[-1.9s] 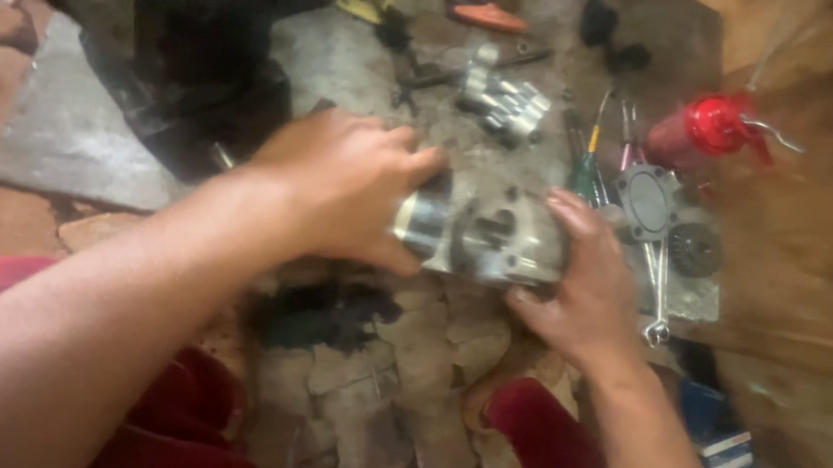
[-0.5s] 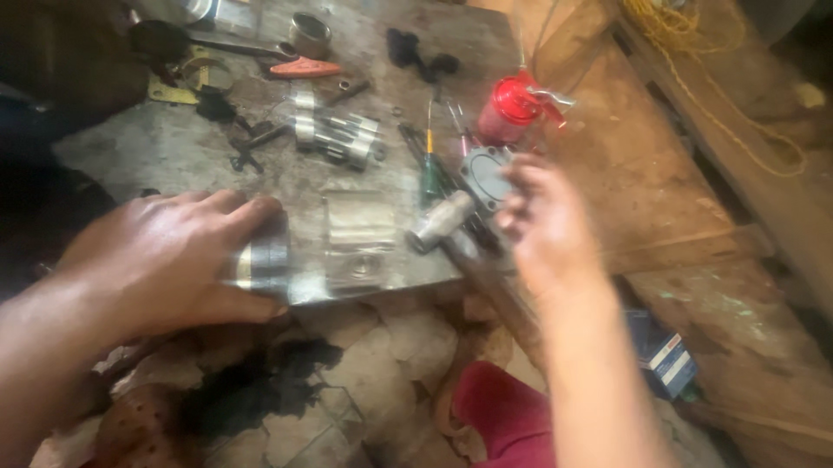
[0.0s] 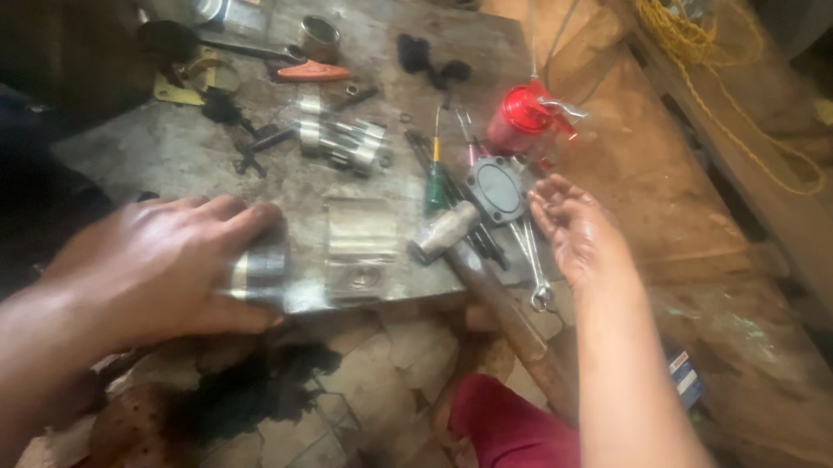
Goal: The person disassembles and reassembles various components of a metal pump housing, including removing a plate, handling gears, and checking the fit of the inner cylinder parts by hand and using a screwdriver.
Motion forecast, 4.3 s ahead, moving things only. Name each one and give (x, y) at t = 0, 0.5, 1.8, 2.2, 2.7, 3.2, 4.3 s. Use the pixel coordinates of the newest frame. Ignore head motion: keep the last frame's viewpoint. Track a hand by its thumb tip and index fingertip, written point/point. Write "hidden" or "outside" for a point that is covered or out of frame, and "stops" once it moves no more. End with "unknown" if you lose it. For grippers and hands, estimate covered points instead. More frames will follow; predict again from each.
silver pump housing with figure-eight bore: (361, 247) (361, 247) (361, 247) (361, 247) (358, 246) (358, 257) (327, 265)
left hand: (267, 332)/(262, 228) (260, 337)/(261, 225) (263, 335)/(260, 224) (272, 333)/(268, 208) (277, 329)/(267, 204) (275, 325)/(269, 210) (271, 328)/(271, 213)
right hand: (555, 214)/(556, 183) (504, 222)/(502, 208) (503, 217)/(510, 210) (516, 195)/(522, 179) (352, 297)/(361, 177) (344, 314)/(353, 201) (317, 324)/(322, 215)

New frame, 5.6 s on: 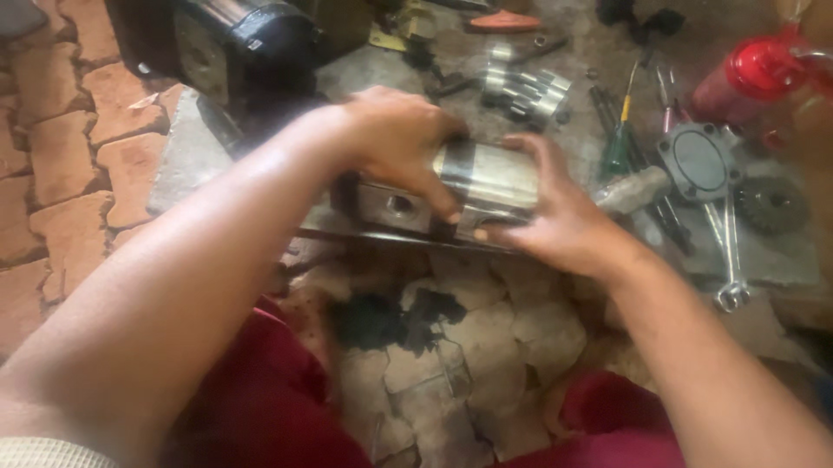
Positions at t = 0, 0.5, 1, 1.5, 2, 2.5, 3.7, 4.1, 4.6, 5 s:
silver pump body with black end flanges: (404, 189) (408, 181) (402, 172) (404, 162) (406, 153) (383, 165) (366, 154) (362, 156) (397, 172) (420, 180)
left hand: (448, 224)/(452, 147) (446, 229)/(456, 136) (442, 219)/(456, 123) (446, 213)/(462, 123) (449, 209)/(473, 116) (430, 219)/(450, 126) (440, 244)/(444, 152) (426, 239)/(443, 143) (445, 234)/(456, 136) (461, 231)/(475, 139)
right hand: (478, 243)/(503, 141) (477, 242)/(511, 136) (527, 236)/(541, 128) (577, 214)/(588, 138) (655, 216)/(667, 162) (819, 220)/outside (695, 215)/(706, 201) (701, 221)/(714, 202) (766, 186)/(793, 148) (548, 249)/(579, 143)

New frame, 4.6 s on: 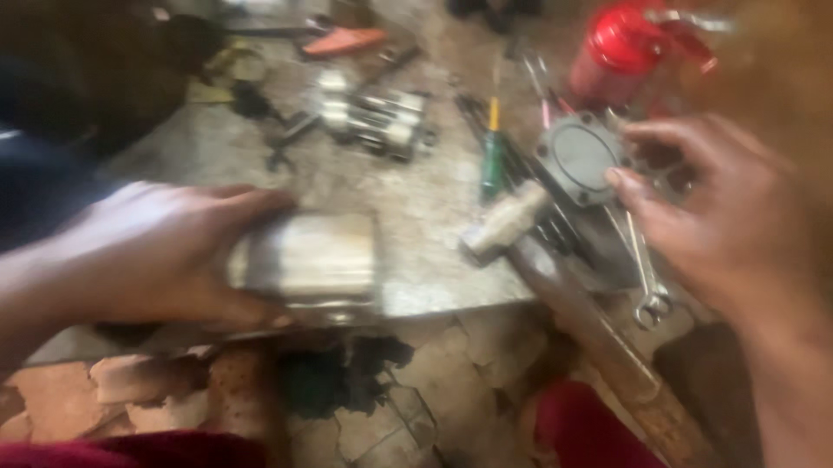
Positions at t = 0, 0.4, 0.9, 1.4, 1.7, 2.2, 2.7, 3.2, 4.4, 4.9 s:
silver pump housing with figure-eight bore: (332, 266) (332, 266) (354, 258) (351, 265) (404, 260) (512, 333) (470, 242) (367, 289) (427, 160) (521, 108)
silver pump body with black end flanges: (202, 273) (254, 266) (267, 265) (263, 268) (259, 267) (251, 281) (233, 282) stops
left hand: (273, 331)/(283, 198) (283, 328)/(295, 201) (284, 326)/(293, 210) (292, 330)/(295, 203) (291, 329)/(294, 196) (296, 329)/(297, 165) (283, 277)/(280, 171) (325, 382)/(327, 208) (283, 115)/(266, 39) (354, 164)/(347, 87)
right hand: (616, 183)/(633, 132) (368, 337)/(382, 194) (355, 314)/(346, 194) (355, 312)/(341, 214) (391, 308)/(406, 198) (495, 422)/(598, 227) (486, 276)/(521, 148) (343, 365)/(410, 194) (507, 162)/(466, 91) (727, 90)/(588, 22)

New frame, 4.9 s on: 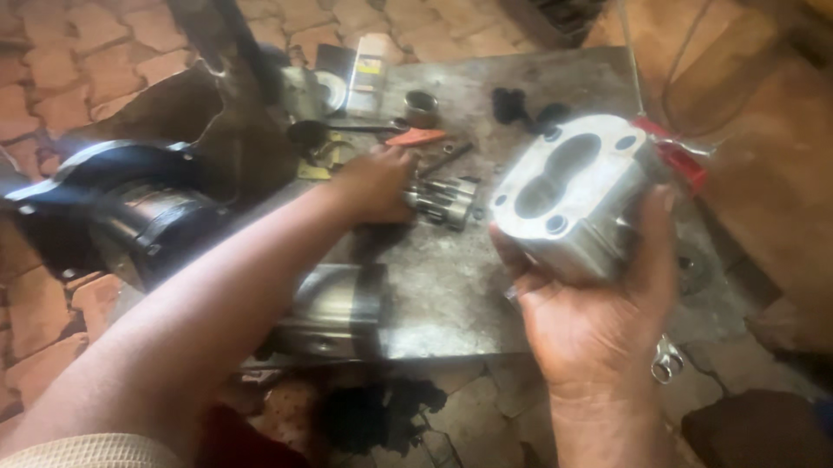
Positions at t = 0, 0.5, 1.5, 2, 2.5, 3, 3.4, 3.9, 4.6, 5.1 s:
silver pump housing with figure-eight bore: (577, 198) (587, 208) (534, 311) (558, 297) (533, 307) (532, 301) (539, 293) (534, 306) (547, 310) (535, 301)
figure-eight bushing block with blue seal: (414, 195) (429, 181) (431, 348) (444, 318) (413, 318) (412, 314) (408, 307) (399, 319) (412, 323) (409, 325)
left hand: (409, 217)/(411, 160) (439, 223)/(447, 135) (459, 418)/(460, 272) (464, 342)/(468, 238) (440, 324)/(445, 241) (441, 325)/(436, 239) (440, 323)/(428, 240) (434, 339)/(418, 253) (442, 350)/(429, 257) (440, 340)/(423, 247)
right hand: (677, 204)/(610, 157) (666, 199)/(611, 166) (599, 304)/(514, 259) (617, 306)/(552, 248) (551, 328)/(546, 226) (562, 332)/(539, 221) (576, 323)/(540, 227) (563, 348)/(543, 216) (546, 378)/(572, 213) (564, 357)/(551, 214)

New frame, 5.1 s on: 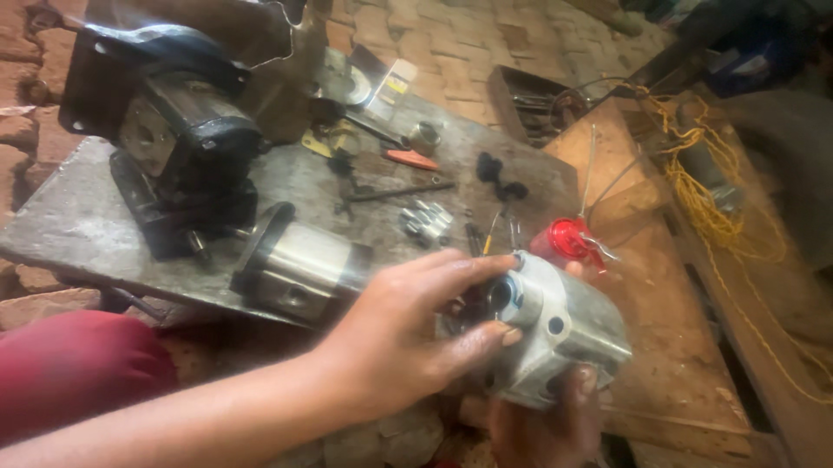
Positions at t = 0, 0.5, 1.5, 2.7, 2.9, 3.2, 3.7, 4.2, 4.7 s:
silver pump housing with figure-eight bore: (560, 331) (562, 338) (535, 324) (517, 363) (487, 365) (499, 379) (482, 389) (475, 381) (508, 370)
figure-eight bushing block with blue seal: (513, 315) (515, 323) (482, 305) (518, 343) (466, 343) (477, 357) (488, 369) (487, 372) (442, 356)
left hand: (507, 336)/(512, 262) (511, 349)/(504, 278) (491, 330)/(479, 258) (479, 465)/(518, 246) (489, 424)/(506, 268) (481, 427)/(499, 288) (485, 445)/(528, 298) (471, 456)/(525, 300) (502, 377)/(517, 208)
right hand: (599, 372)/(574, 273) (606, 371)/(566, 278) (587, 345)/(536, 265) (602, 383)/(535, 321) (589, 386)/(523, 326) (585, 393)/(518, 334) (584, 393)/(515, 331) (584, 392)/(515, 331) (536, 401)/(520, 304)

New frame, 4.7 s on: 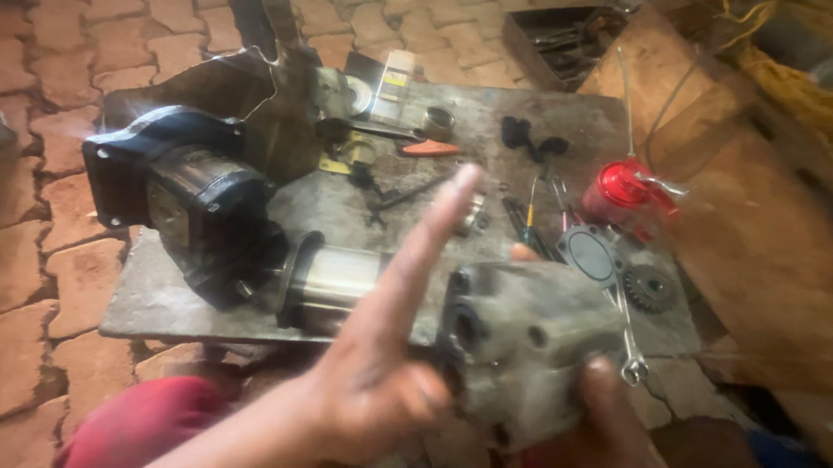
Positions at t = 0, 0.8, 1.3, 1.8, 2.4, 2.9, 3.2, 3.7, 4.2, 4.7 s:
silver pump housing with figure-eight bore: (534, 348) (546, 325) (549, 343) (546, 339) (571, 312) (570, 323) (633, 309) (573, 307) (405, 249) (319, 255)
figure-eight bushing block with blue seal: (462, 348) (508, 316) (516, 335) (519, 332) (523, 294) (549, 316) (616, 298) (530, 290) (446, 276) (322, 255)
left hand: (449, 398)/(465, 191) (328, 196)/(402, 143) (327, 169)/(390, 158) (344, 171)/(390, 163) (368, 184)/(383, 171) (402, 243)/(411, 207) (411, 245)/(408, 201) (506, 312)/(483, 244) (355, 200)/(403, 213) (208, 168)/(334, 185)
right hand: (560, 381)/(541, 272) (612, 321)/(554, 275) (596, 341)/(544, 291) (614, 345)/(550, 290) (595, 310)/(577, 262) (652, 324)/(587, 276) (695, 328)/(633, 260) (607, 311)/(554, 274) (519, 253)/(491, 208) (471, 248)/(510, 207)

